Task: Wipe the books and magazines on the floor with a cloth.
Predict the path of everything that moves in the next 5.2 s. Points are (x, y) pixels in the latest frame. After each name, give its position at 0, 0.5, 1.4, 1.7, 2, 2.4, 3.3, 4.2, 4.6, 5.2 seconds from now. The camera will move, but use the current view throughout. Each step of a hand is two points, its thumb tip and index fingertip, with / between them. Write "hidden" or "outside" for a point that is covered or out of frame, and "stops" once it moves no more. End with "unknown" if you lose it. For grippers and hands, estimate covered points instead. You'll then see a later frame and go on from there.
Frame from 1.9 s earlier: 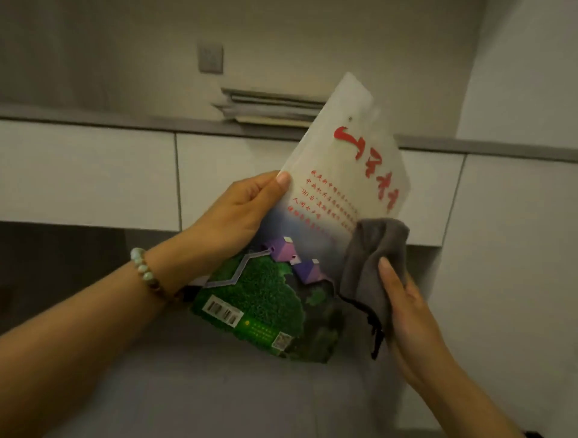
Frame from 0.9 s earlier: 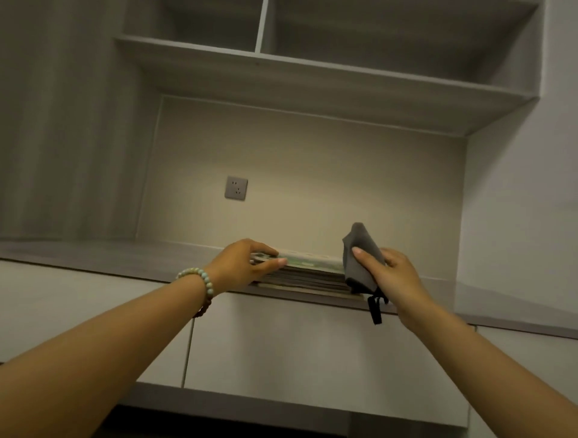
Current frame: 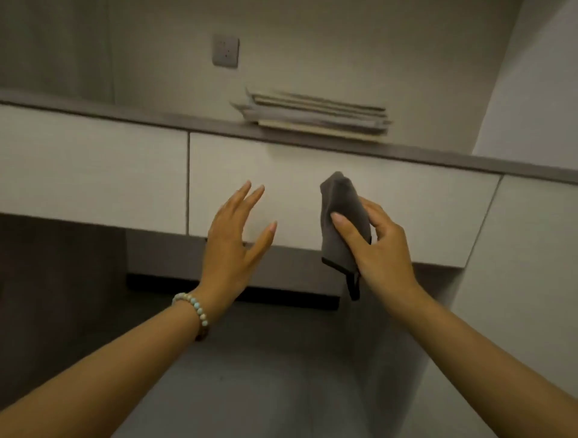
gray cleaning cloth: (342, 222) outside outside outside outside outside outside outside outside outside
left hand: (277, 223)/(263, 183) outside outside outside outside outside outside outside outside outside
right hand: (333, 214)/(337, 196) outside outside outside outside outside outside outside outside outside

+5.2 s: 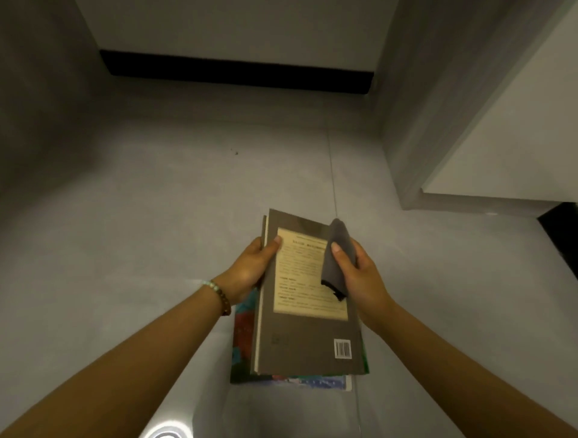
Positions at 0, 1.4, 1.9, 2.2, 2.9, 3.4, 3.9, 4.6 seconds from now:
gray cleaning cloth: (336, 257) (260, 284) (278, 349) (308, 315) (352, 276) (322, 251) (273, 225) (262, 233)
brown hardcover book with portrait cover: (306, 294) (308, 300) (308, 300) (308, 300) (312, 303) (282, 298) (241, 310) (265, 283)
left hand: (282, 239)/(290, 246) (248, 264)/(240, 245) (267, 281)/(271, 256) (280, 282)/(272, 254) (311, 291)/(301, 259) (290, 197)/(299, 217) (249, 196)/(263, 228) (262, 184)/(275, 199)
right hand: (332, 246)/(329, 238) (251, 300)/(242, 280) (278, 372)/(260, 346) (309, 330)/(305, 303) (349, 265)/(350, 256) (312, 242)/(319, 222) (264, 222)/(269, 200) (252, 245)/(249, 214)

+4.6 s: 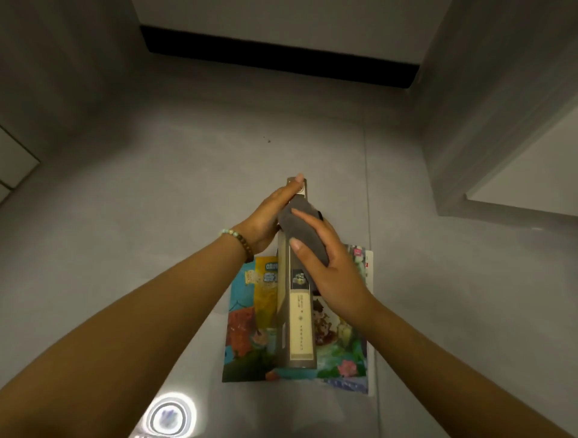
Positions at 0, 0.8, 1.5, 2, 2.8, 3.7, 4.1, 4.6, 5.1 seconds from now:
gray cleaning cloth: (303, 229) (286, 351) (299, 316) (525, 147) hidden hidden hidden (354, 223) (342, 264)
brown hardcover book with portrait cover: (296, 280) (294, 266) (259, 286) (384, 117) hidden hidden hidden hidden hidden
left hand: (303, 177)/(312, 193) (298, 203)/(294, 208) (272, 236)/(270, 234) (345, 12)/(355, 0) unknown
right hand: (291, 241)/(290, 208) (257, 379)/(259, 351) (292, 295)/(291, 276) (556, 93)/(500, 89) unknown

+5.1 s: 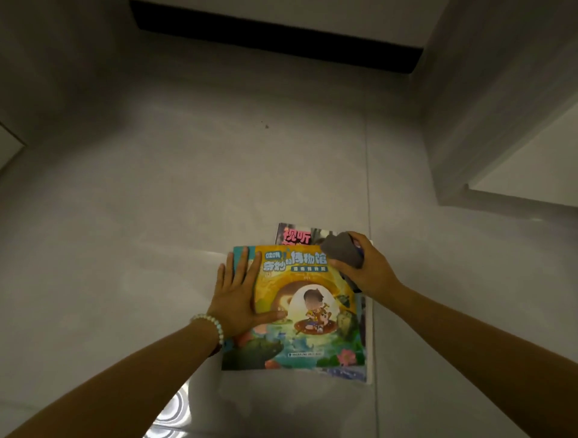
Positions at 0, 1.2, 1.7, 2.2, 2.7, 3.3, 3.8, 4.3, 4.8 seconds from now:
gray cleaning cloth: (342, 253) (327, 241) (370, 263) (312, 301) (342, 350) (385, 367) (400, 322) (379, 312) (376, 279)
yellow and teal children's picture book: (294, 305) (294, 305) (294, 305) (294, 305) (294, 305) (294, 305) (379, 321) (357, 313) (369, 286)
left hand: (286, 317)/(255, 249) (290, 327)/(274, 255) (288, 303)/(281, 255) (273, 280)/(282, 256) (306, 294)/(300, 260) (312, 296)/(299, 261) (353, 307)/(351, 275) (373, 226)/(370, 258) (361, 217)/(366, 235)
right hand: (331, 263)/(344, 234) (322, 249)/(328, 229) (365, 271)/(374, 255) (303, 314)/(305, 290) (333, 366)/(331, 332) (382, 366)/(381, 342) (396, 298)/(401, 295) (383, 292)/(379, 280) (400, 258)/(379, 244)

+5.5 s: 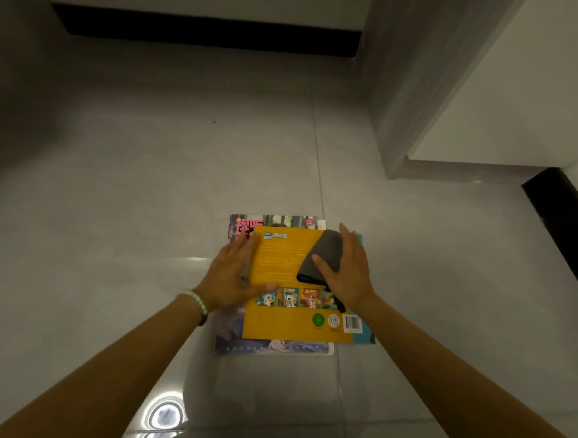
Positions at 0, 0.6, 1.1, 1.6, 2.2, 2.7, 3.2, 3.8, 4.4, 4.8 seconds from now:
gray cleaning cloth: (322, 259) (282, 238) (276, 262) (284, 305) (330, 318) (348, 300) (354, 276) (378, 302) (358, 273) (339, 241)
yellow and teal children's picture book: (305, 284) (306, 281) (306, 281) (306, 281) (306, 281) (306, 281) (306, 281) (309, 282) (287, 282) (285, 304)
left hand: (278, 284)/(257, 232) (272, 309)/(247, 241) (270, 300)/(249, 242) (257, 274)/(252, 242) (311, 260)/(300, 233) (307, 263)/(299, 236) (307, 258)/(299, 233) (320, 272)/(303, 235) (327, 217)/(317, 230) (330, 219)/(324, 240)
right hand: (314, 256)/(338, 229) (269, 238)/(268, 215) (269, 274)/(262, 249) (274, 310)/(270, 283) (321, 319)/(321, 288) (337, 297)/(338, 274) (344, 274)/(344, 253) (371, 282)/(371, 286) (345, 263)/(341, 262) (336, 226)/(331, 223)

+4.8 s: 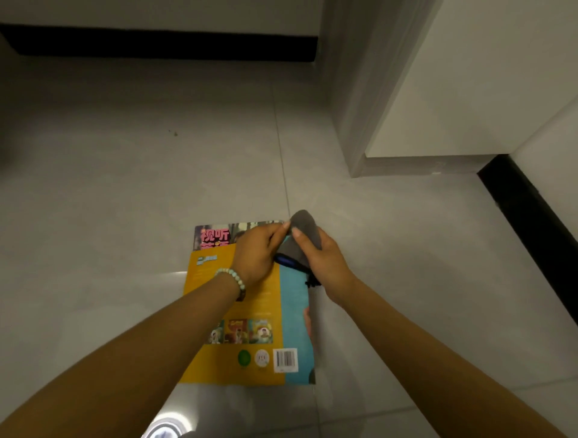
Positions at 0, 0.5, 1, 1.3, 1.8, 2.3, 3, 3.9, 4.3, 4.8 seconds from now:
gray cleaning cloth: (299, 243) (283, 265) (255, 210) (167, 122) hidden hidden hidden (266, 226) (218, 241) (243, 232)
yellow and teal children's picture book: (250, 312) (233, 286) (202, 195) (149, 37) hidden hidden hidden hidden hidden hidden
left hand: (289, 222)/(287, 243) (250, 186)/(240, 214) (208, 111)/(207, 152) (184, 52)/(205, 78) unknown
right hand: (295, 229)/(291, 226) (277, 249)/(270, 257) (239, 191)/(237, 193) (132, 92)/(146, 86) unknown

